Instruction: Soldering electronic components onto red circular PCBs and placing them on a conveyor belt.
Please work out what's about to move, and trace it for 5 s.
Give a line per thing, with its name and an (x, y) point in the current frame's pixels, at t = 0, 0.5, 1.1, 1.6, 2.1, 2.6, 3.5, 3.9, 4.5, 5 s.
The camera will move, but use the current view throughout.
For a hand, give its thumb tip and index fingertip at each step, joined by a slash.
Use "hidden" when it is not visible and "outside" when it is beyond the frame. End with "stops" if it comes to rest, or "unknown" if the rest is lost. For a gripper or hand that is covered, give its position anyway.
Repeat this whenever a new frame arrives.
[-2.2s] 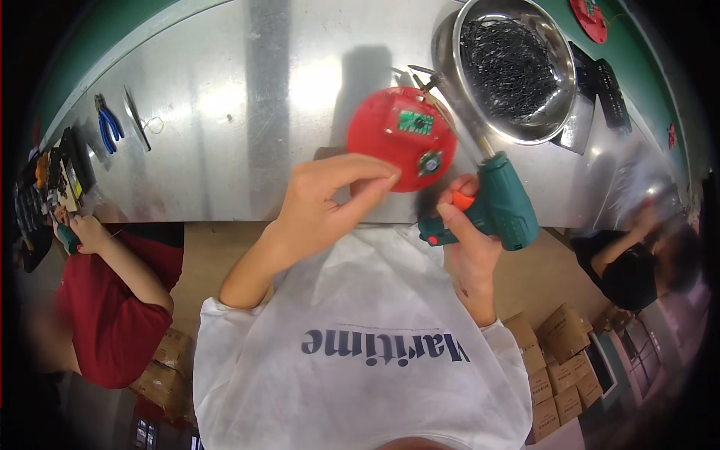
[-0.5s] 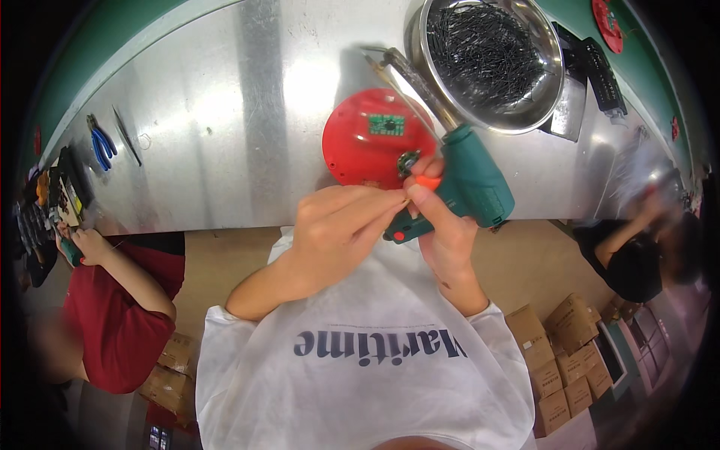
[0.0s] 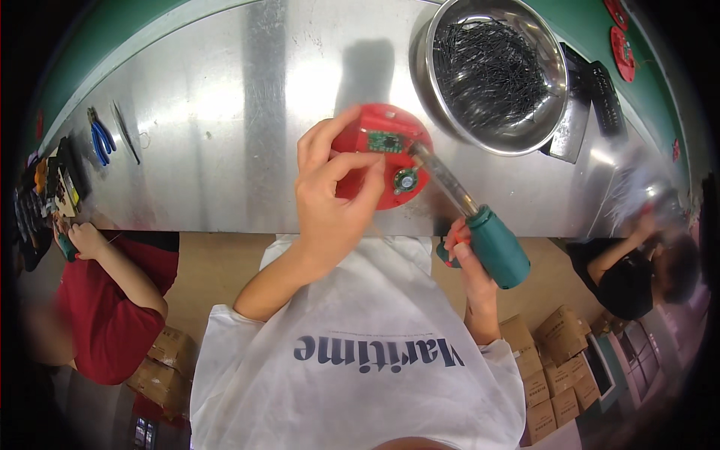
green soldering gun: (493, 238) (492, 241) (488, 244) (510, 245) (513, 242) (517, 236) hidden hidden (530, 242) (524, 236)
red circular board: (380, 155) (383, 156) (380, 154) (380, 155) (381, 156) (369, 160) (70, 69) (82, 55) stops
red circular board: hidden hidden hidden hidden hidden hidden hidden (60, 91) (314, 99) (404, 173)
left hand: (378, 166)/(378, 157) (378, 163)/(381, 156) (372, 161)/(374, 156) (373, 163)/(375, 159) (374, 162)/(372, 158) (354, 155)/(367, 108) unknown
right hand: (456, 243)/(459, 233) (453, 249)/(460, 235) (452, 247)/(458, 234) (486, 257)/(484, 223) (490, 252)/(489, 218) (500, 247)/(493, 228) (536, 241)/(522, 235) (546, 256)/(531, 248) (522, 246)/(511, 233) (514, 240)/(500, 226)

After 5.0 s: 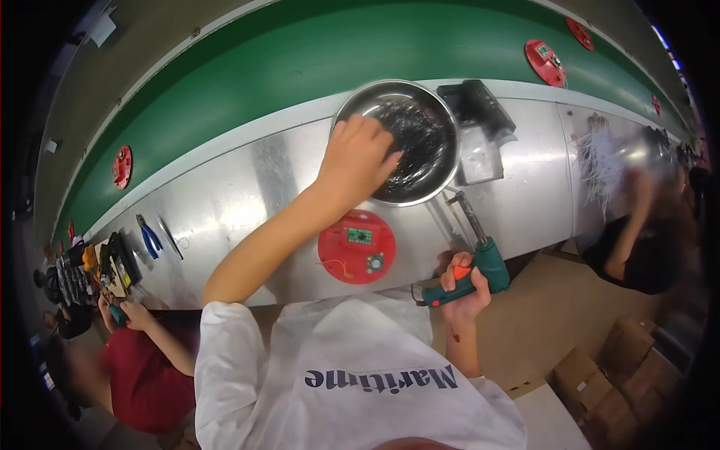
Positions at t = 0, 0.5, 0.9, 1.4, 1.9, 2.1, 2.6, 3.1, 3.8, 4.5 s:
green soldering gun: (488, 263) (486, 261) (451, 262) (447, 258) (421, 254) (424, 254) (419, 248) (416, 248) (419, 248) (460, 297)
left hand: (391, 156)/(390, 144) (369, 200)/(367, 194) (380, 310)/(382, 304) (355, 272)/(355, 262) (368, 278)/(371, 268) (373, 288)/(376, 273) (369, 285)/(369, 277) (370, 287)/(371, 280) (367, 284)/(371, 277) (360, 252)/(360, 251)
right hand: (478, 271)/(464, 264) (471, 265)/(460, 257) (406, 287)/(418, 261) (401, 279)/(413, 257) (379, 269)/(387, 249) (380, 275)/(391, 253) (383, 270)/(389, 252) (380, 272)/(388, 254) (384, 274)/(391, 254) (430, 309)/(434, 297)

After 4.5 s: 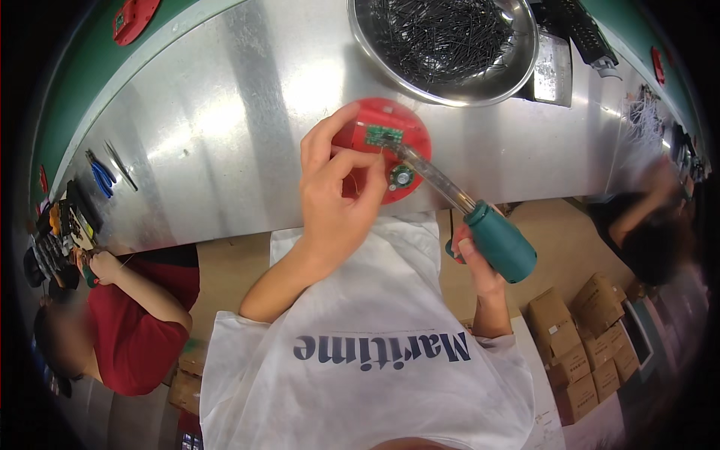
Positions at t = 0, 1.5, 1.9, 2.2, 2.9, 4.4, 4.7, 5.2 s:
green soldering gun: (495, 235) (514, 210) (525, 202) (525, 203) (531, 193) (532, 204) stops
red circular board: (379, 150) (383, 153) (386, 153) (293, 88) outside stops
red circular board: (44, 179) (44, 179) (44, 179) (44, 179) (44, 179) (67, 120) (186, 55) (351, 137)
left hand: (378, 162)/(378, 161) (378, 163)/(376, 163) (369, 153)/(375, 119) (270, 87)/(249, 50) (149, 0)/(132, 11) (66, 117)/(65, 131) (171, 64)/(163, 34) (415, 51)/(420, 34)
right hand: (457, 243)/(462, 229) (491, 222)/(481, 194) (505, 214)/(493, 196) (508, 212)/(497, 196) (516, 199)/(500, 188) (528, 209)/(515, 199) (519, 208)/(505, 195) (517, 213)/(498, 199)

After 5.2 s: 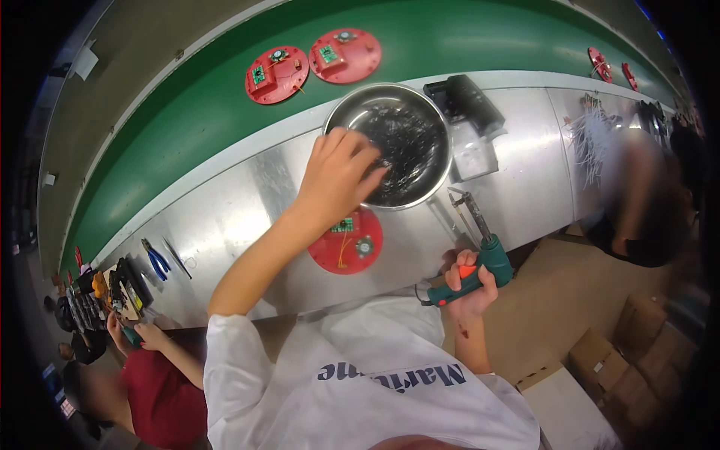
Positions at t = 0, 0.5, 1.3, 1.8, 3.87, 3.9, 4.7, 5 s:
green soldering gun: (494, 258) (491, 259) (451, 240) (428, 240) (403, 242) (403, 242) (458, 282) (461, 283)
left hand: (375, 173)/(375, 159) (370, 169)/(368, 164) (350, 256)/(348, 250) (354, 268)/(355, 261) (361, 281)/(361, 274) (361, 281)/(361, 274) (346, 255)/(344, 250) unknown
right hand: (486, 269)/(469, 262) (482, 268)/(466, 263) (406, 262)/(419, 241) (389, 265)/(398, 238) (370, 265)/(376, 247) (370, 265)/(376, 247) (429, 294)/(431, 282) (431, 299)/(435, 290)

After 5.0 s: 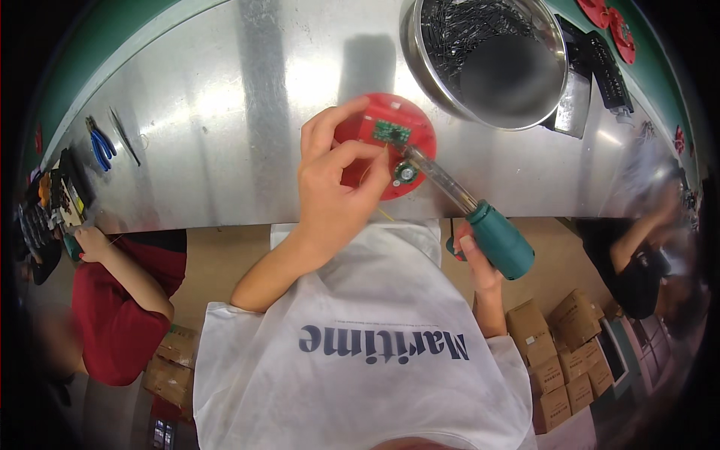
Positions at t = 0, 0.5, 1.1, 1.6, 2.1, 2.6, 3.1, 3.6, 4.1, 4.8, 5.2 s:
green soldering gun: (495, 234) (496, 237) (513, 237) (519, 226) (521, 214) (527, 207) (537, 213) (521, 227) (534, 238) (536, 223) (535, 218)
right hand: (456, 240)/(463, 230) (456, 242)/(464, 228) (481, 244)/(478, 222) (494, 235)/(490, 206) (503, 217)/(494, 202) (509, 212)/(502, 198) (503, 235)/(504, 216) (541, 244)/(529, 243) (530, 246)/(518, 234) (523, 217)/(515, 203) (524, 216)/(512, 201)

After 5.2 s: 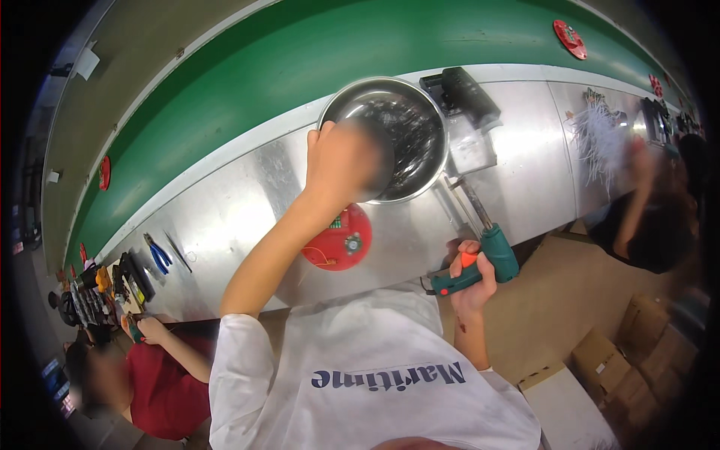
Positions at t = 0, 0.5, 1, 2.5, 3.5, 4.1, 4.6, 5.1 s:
green soldering gun: (497, 252) (497, 250) (448, 240) (413, 238) (399, 241) (398, 240) (446, 260) (454, 276)
left hand: (371, 149)/(365, 147) (366, 146)/(362, 143) (373, 279)/(370, 273) (346, 273)/(344, 265) (355, 279)/(355, 271) (356, 278)/(353, 270) (339, 250)/(337, 244) (340, 247)/(338, 244)
right hand: (484, 255)/(470, 247) (484, 252)/(471, 247) (401, 259)/(413, 235) (373, 266)/(382, 240) (366, 268)/(374, 244) (364, 264)/(371, 246) (418, 275)/(419, 264) (426, 292)/(429, 282)

